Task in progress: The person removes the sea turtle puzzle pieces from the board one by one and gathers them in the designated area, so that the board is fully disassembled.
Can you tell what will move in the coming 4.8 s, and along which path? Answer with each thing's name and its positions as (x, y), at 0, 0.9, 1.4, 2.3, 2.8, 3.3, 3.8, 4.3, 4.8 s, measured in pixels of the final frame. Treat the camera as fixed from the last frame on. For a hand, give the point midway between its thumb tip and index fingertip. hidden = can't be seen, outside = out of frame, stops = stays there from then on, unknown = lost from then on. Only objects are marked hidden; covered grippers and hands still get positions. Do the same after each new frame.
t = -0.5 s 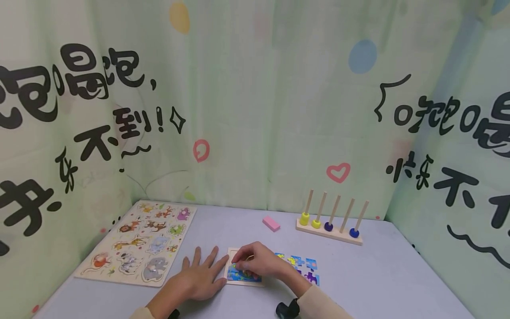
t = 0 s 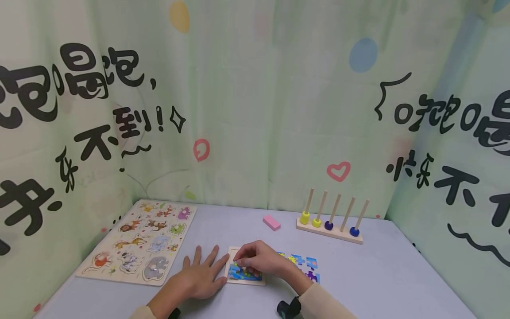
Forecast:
blue water corner puzzle piece: (234, 272) (257, 271) (276, 282) (279, 288) stops
right hand: (244, 259) (265, 259) (282, 270) (286, 274) (285, 275) (283, 271) (266, 265) (251, 265) (248, 266)

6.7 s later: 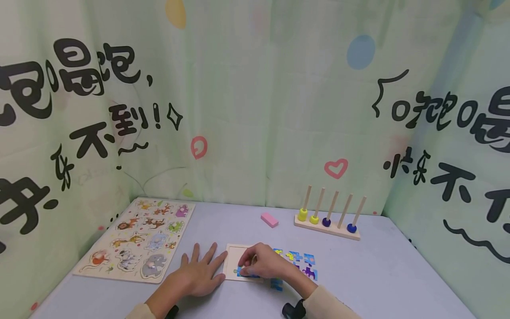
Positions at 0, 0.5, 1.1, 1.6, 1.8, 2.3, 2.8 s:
blue and green edge puzzle piece: (241, 272) (241, 272) (242, 271) (242, 271) (242, 271) (243, 269) (252, 270)
right hand: (246, 268) (247, 268) (247, 264) (248, 261) (248, 261) (249, 258) (258, 259)

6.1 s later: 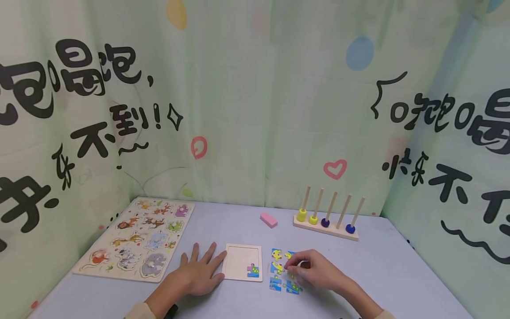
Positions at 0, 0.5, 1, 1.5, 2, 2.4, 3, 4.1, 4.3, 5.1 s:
blue, green and pink corner puzzle piece: (253, 271) (253, 271) (253, 271) (252, 271) (252, 271) (252, 271) (254, 271) (274, 277) (282, 279) (311, 290)
right hand: (292, 267) (274, 262) (261, 261) (257, 266) (257, 267) (257, 267) (259, 261) (281, 265) (289, 268) (314, 277)

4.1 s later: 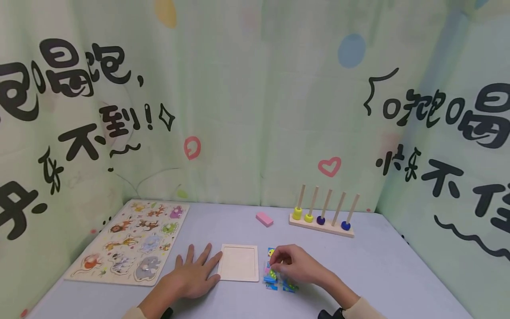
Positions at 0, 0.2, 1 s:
blue, green and pink corner puzzle piece: (270, 276) (278, 278) (307, 288)
right hand: (277, 264) (285, 266) (310, 274)

